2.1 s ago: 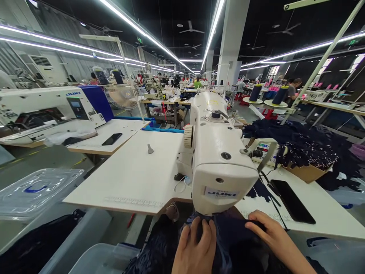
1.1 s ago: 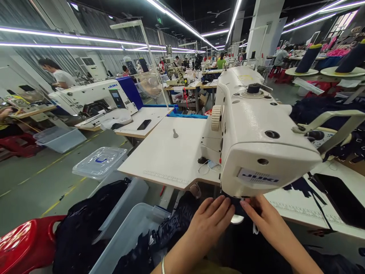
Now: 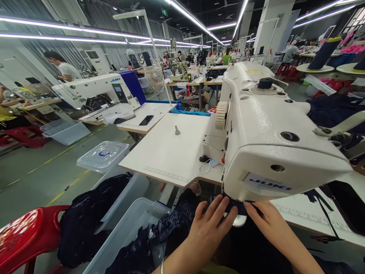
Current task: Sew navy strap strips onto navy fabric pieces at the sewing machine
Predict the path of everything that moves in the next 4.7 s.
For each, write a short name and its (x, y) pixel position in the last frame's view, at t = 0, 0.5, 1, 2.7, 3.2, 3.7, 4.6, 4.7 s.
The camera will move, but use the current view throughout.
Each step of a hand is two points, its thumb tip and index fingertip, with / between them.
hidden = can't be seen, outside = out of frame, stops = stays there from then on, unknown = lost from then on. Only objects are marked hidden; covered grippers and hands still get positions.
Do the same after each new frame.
navy lace fabric piece with strap and white label: (240, 232) (239, 232) (236, 232) (240, 253) (264, 240) (239, 252) (242, 258) (242, 258)
left hand: (227, 220)/(235, 210) (225, 219)/(235, 209) (223, 220)/(233, 209) (202, 235)/(193, 243) (157, 198)/(155, 202) (221, 212)/(222, 213) (228, 228)/(239, 228) (230, 227)/(239, 229)

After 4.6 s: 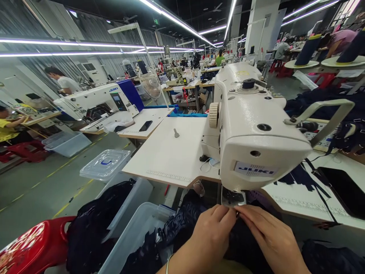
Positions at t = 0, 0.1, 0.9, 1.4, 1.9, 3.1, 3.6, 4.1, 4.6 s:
navy lace fabric piece with strap and white label: (242, 244) (242, 244) (245, 246) (245, 249) (246, 245) (252, 252) (253, 251) (253, 252) (239, 221)
left hand: (229, 218)/(239, 218) (230, 217)/(239, 219) (239, 222)/(241, 221) (235, 228)/(236, 232) (237, 229)/(238, 225) (242, 237)/(245, 236) (246, 239)/(246, 238) (244, 239)/(243, 243) (233, 209)/(237, 202)
right hand: (247, 216)/(237, 208) (246, 216)/(237, 210) (250, 218)/(243, 214) (247, 233)/(239, 222) (248, 223)/(245, 229) (250, 231)/(248, 233) (252, 240)/(254, 243) (253, 238)/(254, 243) (241, 200)/(244, 200)

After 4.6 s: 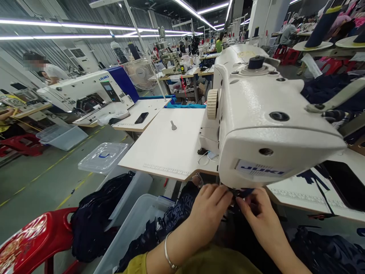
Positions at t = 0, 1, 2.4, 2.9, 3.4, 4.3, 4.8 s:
navy lace fabric piece with strap and white label: (237, 217) (237, 221) (233, 222) (215, 225) (223, 210) (180, 223) (165, 227)
navy lace fabric piece: hidden hidden hidden hidden hidden (330, 269) (307, 251)
left hand: (231, 206)/(235, 198) (239, 211)/(238, 196) (238, 210)/(236, 192) (241, 217)/(237, 197) (220, 209)/(205, 190) unknown
right hand: (239, 196)/(242, 195) (240, 180)/(234, 177) (235, 176)/(234, 181) unknown

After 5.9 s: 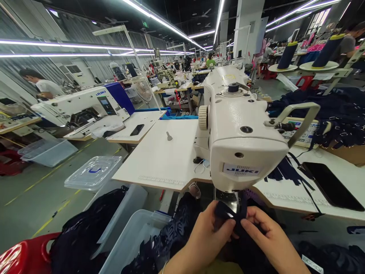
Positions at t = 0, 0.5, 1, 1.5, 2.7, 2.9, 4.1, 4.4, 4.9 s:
navy lace fabric piece: (237, 232) (239, 233) (241, 231) (242, 229) (243, 228) (243, 228) (243, 227) (243, 225) (245, 223)
left hand: (234, 220)/(230, 211) (228, 218)/(228, 208) (229, 222)/(230, 203) (230, 224)/(232, 205) (228, 222)/(231, 206) (230, 222)/(232, 206) (229, 219)/(231, 202) (229, 217)/(229, 202) (227, 213)/(227, 199)
right hand: (241, 219)/(238, 220) (240, 197)/(241, 202) (238, 196)/(229, 194) (240, 196)/(236, 194) (242, 196)/(242, 195) (238, 194)/(237, 198) (237, 195)/(237, 203) (236, 195)/(236, 203) (239, 197)/(238, 200)

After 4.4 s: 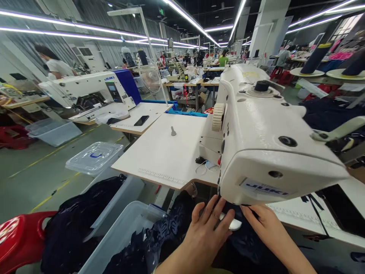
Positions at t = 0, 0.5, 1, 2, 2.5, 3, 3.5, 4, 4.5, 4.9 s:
navy lace fabric piece: (244, 240) (246, 237) (252, 237) (236, 241) (236, 240) (236, 232) (237, 234) (231, 235) (238, 234) (239, 244)
navy strap strip: hidden hidden hidden hidden hidden hidden (292, 180) (295, 175) (298, 182) (264, 206)
left hand: (230, 228)/(232, 212) (228, 224)/(229, 209) (232, 230)/(231, 213) (220, 233)/(233, 214) (222, 229)/(231, 210) (220, 222)/(231, 210) (224, 223)/(234, 211) (222, 235)/(225, 231) (243, 238)/(233, 209) (234, 234)/(238, 226)
right hand: (239, 205)/(238, 213) (241, 207)/(239, 209) (272, 227)/(270, 232) (241, 201)/(242, 203) (240, 199)/(238, 201) (263, 188)/(258, 190) (288, 184)/(287, 186) (291, 180)/(291, 180) (294, 184)/(296, 193) (257, 200)/(256, 202)

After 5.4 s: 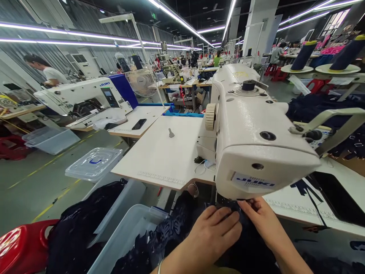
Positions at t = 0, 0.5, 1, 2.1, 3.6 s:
navy lace fabric piece: (242, 237) (243, 235) (244, 235) (250, 231) (248, 229)
left hand: (234, 233)/(240, 227) (232, 231)/(241, 219) (238, 227)/(242, 215) (240, 226)/(239, 208) (244, 224)/(238, 206)
right hand: (239, 198)/(240, 198) (239, 197)/(237, 195) (244, 196)/(237, 191) (236, 182)/(235, 173) (235, 189)/(226, 186)

